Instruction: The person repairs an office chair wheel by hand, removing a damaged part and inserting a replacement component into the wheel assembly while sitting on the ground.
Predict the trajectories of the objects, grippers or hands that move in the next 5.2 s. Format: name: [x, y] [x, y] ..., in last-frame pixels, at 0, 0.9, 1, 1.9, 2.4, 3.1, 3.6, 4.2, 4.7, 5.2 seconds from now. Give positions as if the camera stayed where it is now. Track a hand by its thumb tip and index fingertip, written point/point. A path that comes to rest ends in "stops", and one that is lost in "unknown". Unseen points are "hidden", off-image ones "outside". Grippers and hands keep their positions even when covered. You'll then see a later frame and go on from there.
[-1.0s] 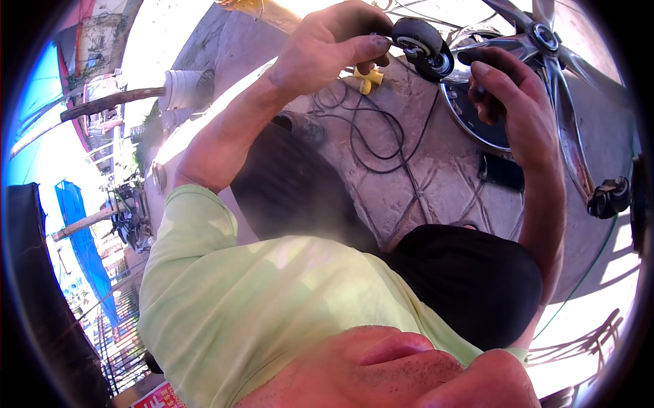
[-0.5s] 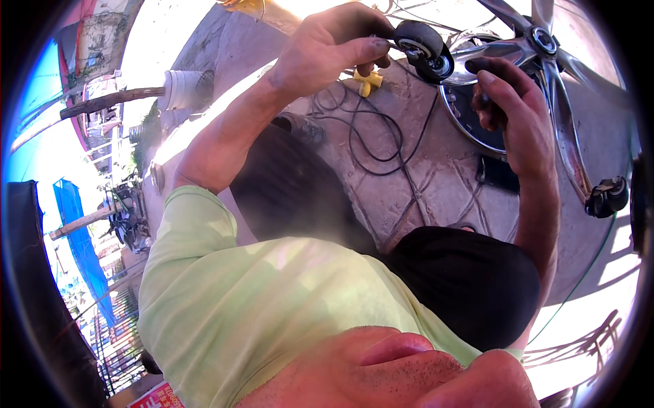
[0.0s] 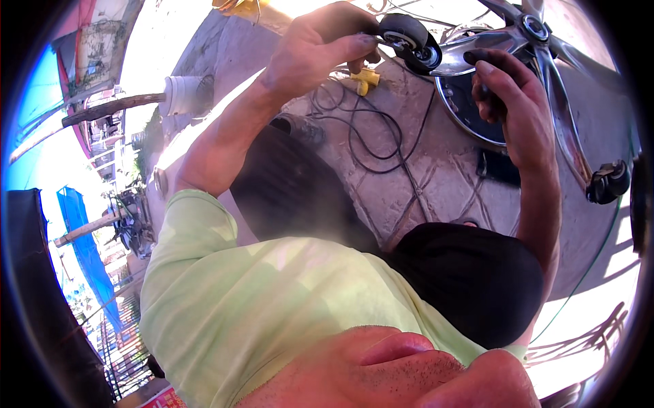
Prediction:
chrome five-spoke chair base: [532, 31] [512, 77] [507, 75] [514, 69] [525, 52] [539, 39] stops
black and gray caster wheel: [407, 39] [416, 44] [407, 43] [410, 41] [410, 39] [423, 48] stops
left hand: [367, 41]/[374, 26] [363, 35]/[369, 19] [356, 37]/[361, 21] [364, 29]/[366, 16] [363, 29]/[378, 17] [361, 93]/[371, 83] [362, 125]/[380, 120] [360, 105]/[379, 83] [358, 99]/[376, 76] [364, 115]/[377, 101]
right hand: [482, 66]/[468, 60] [499, 69]/[485, 64] [495, 67]/[479, 61] [488, 63]/[480, 64] [502, 74]/[482, 62] [526, 136]/[488, 117] [492, 179]/[481, 172] [481, 171]/[471, 168] [491, 167]/[479, 163] [497, 166]/[484, 165]

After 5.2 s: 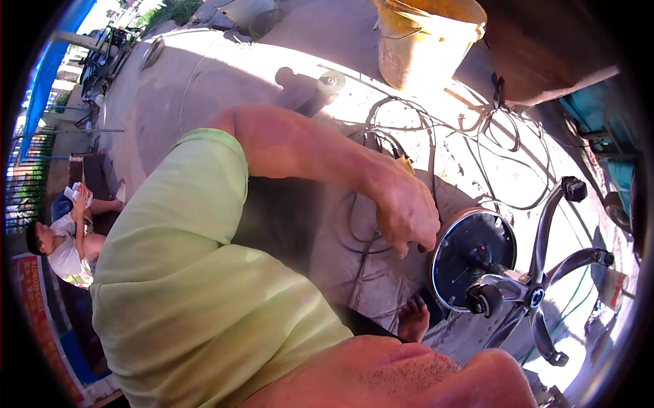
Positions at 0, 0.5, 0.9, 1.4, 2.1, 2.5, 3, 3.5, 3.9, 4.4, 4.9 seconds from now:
left hand: [399, 253]/[413, 243] [384, 281]/[395, 275] [366, 277]/[376, 259] [275, 247]/[287, 238] [100, 269]/[118, 256] [78, 235]/[100, 216] outside/[166, 400] unknown
right hand: [427, 307]/[419, 297] [417, 337]/[407, 333] outside outside outside outside outside outside outside outside [131, 405]/[134, 405]

